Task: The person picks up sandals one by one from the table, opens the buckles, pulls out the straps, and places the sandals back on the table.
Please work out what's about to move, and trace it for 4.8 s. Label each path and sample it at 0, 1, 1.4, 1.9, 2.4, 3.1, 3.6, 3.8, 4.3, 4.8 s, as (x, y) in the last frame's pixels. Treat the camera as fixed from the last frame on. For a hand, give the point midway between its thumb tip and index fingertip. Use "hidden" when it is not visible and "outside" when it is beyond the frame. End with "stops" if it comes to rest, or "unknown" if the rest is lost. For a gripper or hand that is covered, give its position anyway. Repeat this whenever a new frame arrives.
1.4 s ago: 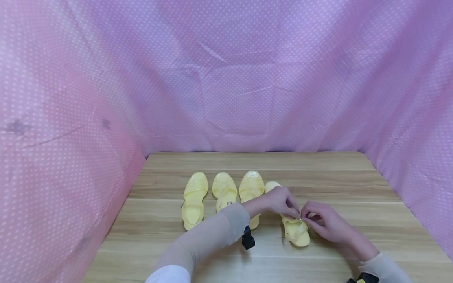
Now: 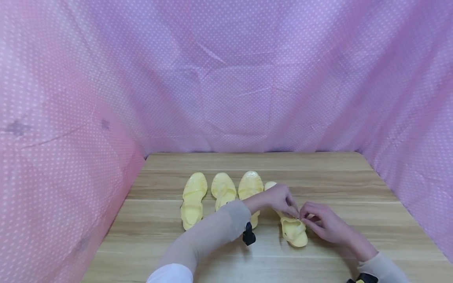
left hand: (298, 218) (295, 220) (296, 222) (294, 221) (293, 221) (292, 217) (295, 212) (290, 220) (288, 221) (293, 220)

